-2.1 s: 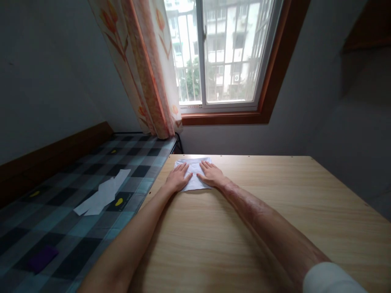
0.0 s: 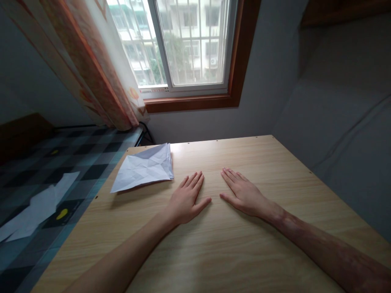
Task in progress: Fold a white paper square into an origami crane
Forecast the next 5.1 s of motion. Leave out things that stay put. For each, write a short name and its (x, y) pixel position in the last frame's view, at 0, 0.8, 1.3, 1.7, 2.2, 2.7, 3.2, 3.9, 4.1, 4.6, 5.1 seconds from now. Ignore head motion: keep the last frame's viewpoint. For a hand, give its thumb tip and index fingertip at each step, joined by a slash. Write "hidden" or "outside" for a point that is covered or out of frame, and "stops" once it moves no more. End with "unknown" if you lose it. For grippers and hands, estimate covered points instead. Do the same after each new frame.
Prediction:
creased white paper square: (146, 168) (150, 161) (159, 155) (214, 181) (216, 186) (217, 183) (213, 177) (211, 174) (214, 178) (212, 179) (212, 181)
left hand: (210, 200)/(207, 174) (155, 179)/(154, 179) (167, 164)/(169, 163) (220, 216)/(229, 203) (206, 198)/(209, 183) (210, 219)/(214, 196) (190, 190)/(196, 184) (197, 184)/(197, 181) (199, 182)/(199, 181) (194, 182)/(195, 166) (205, 197)/(213, 183)
right hand: (222, 194)/(220, 172) (224, 191)/(220, 175) (226, 187)/(222, 173) (233, 175)/(235, 162) (228, 186)/(224, 174) (230, 184)/(225, 177) (229, 198)/(223, 179) (230, 185)/(225, 187) (232, 178)/(231, 183) (233, 179)/(233, 161) (221, 199)/(216, 177)

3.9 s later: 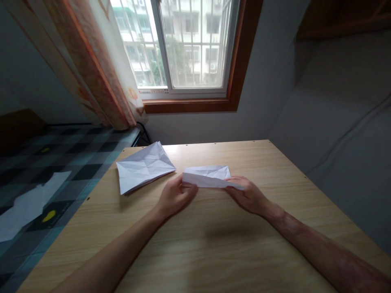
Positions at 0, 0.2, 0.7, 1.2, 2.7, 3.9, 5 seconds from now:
creased white paper square: (210, 177) (212, 181) (210, 182) (210, 184) (216, 185) (212, 197) (211, 190)
left hand: (195, 187)/(195, 184) (197, 185)/(197, 184) (192, 185)/(193, 168) (203, 200)/(211, 186) (197, 187)/(199, 187) (204, 194)/(202, 178) (199, 192)/(203, 193)
right hand: (228, 189)/(223, 190) (230, 182)/(229, 186) (231, 183)/(231, 165) (219, 203)/(214, 180) (226, 192)/(224, 190) (223, 192)/(222, 173) (223, 188)/(218, 190)

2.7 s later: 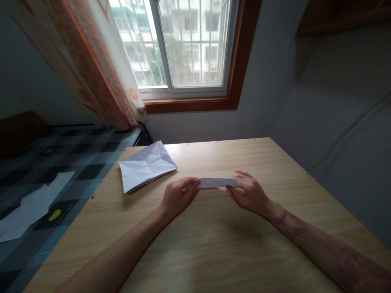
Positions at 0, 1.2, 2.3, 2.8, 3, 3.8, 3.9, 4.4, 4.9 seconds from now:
creased white paper square: (217, 182) (214, 194) (213, 187) (213, 180) (210, 180) stops
left hand: (199, 185)/(200, 185) (205, 191)/(203, 176) (201, 190)/(205, 191) (201, 188)/(197, 194) (201, 186)/(198, 183) (207, 202)/(211, 180) (207, 205)/(213, 184) (204, 195)/(211, 188) (201, 186)/(197, 169)
right hand: (227, 189)/(225, 187) (224, 189)/(223, 171) (224, 185)/(219, 187) (221, 185)/(220, 188) (221, 184)/(222, 165) (214, 201)/(209, 175) (215, 196)/(211, 173) (218, 187)/(215, 169) (217, 189)/(213, 169)

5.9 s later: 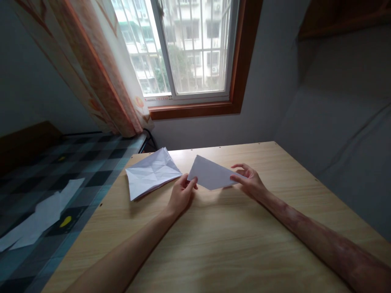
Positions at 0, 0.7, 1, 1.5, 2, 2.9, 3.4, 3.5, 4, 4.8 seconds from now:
creased white paper square: (211, 173) (220, 181) (218, 184) (218, 192) (224, 204) (216, 191) (210, 190) (210, 190) (213, 199) (216, 190)
left hand: (198, 179)/(195, 186) (200, 187)/(197, 197) (200, 185)/(196, 191) (204, 188)/(203, 182) (214, 202)/(221, 202) (205, 193)/(214, 193) (207, 194)/(203, 177) (208, 197)/(203, 177) (207, 202)/(210, 190) (205, 198)/(208, 196)
right hand: (231, 177)/(232, 170) (235, 172)/(239, 163) (231, 179)/(233, 170) (227, 193)/(231, 196) (232, 181)/(233, 171) (228, 193)/(219, 180) (224, 209)/(214, 186) (224, 207)/(214, 186) (226, 197)/(218, 192) (228, 197)/(220, 195)

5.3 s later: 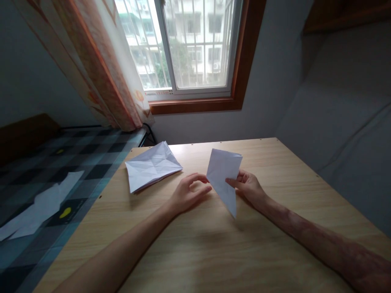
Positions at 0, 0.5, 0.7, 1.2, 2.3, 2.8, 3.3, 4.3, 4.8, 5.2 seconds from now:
creased white paper square: (223, 177) (216, 185) (216, 187) (217, 190) (210, 190) (212, 188) (217, 182) (220, 178) stops
left hand: (211, 188)/(210, 184) (207, 184)/(207, 179) (206, 186)/(206, 175) (212, 196)/(214, 193) (210, 202)/(213, 184) (210, 198)/(211, 189) (209, 191)/(212, 186) (209, 175)/(216, 171) (210, 181)/(218, 178) (218, 187)/(221, 171)
right hand: (227, 180)/(226, 177) (222, 188)/(221, 184) (226, 183)/(231, 184) (228, 187)/(218, 180) (221, 205)/(212, 182) (222, 192)/(212, 186) (220, 189)/(216, 180) (228, 174)/(224, 169) (232, 178)/(225, 177) (222, 180)/(220, 165)

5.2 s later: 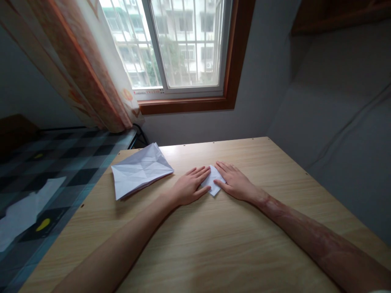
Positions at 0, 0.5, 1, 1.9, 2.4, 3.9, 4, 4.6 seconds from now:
left hand: (210, 189)/(214, 172) (207, 182)/(210, 170) (209, 182)/(207, 178) (207, 180)/(208, 181) (203, 179)/(211, 176) (202, 181)/(213, 171) (203, 181)/(213, 171) (207, 180)/(207, 170)
right hand: (215, 182)/(213, 166) (216, 183)/(211, 170) (216, 182)/(219, 177) (219, 177)/(222, 173) (218, 180)/(208, 171) (223, 207)/(219, 192) (224, 208)/(221, 196) (218, 184)/(217, 186)

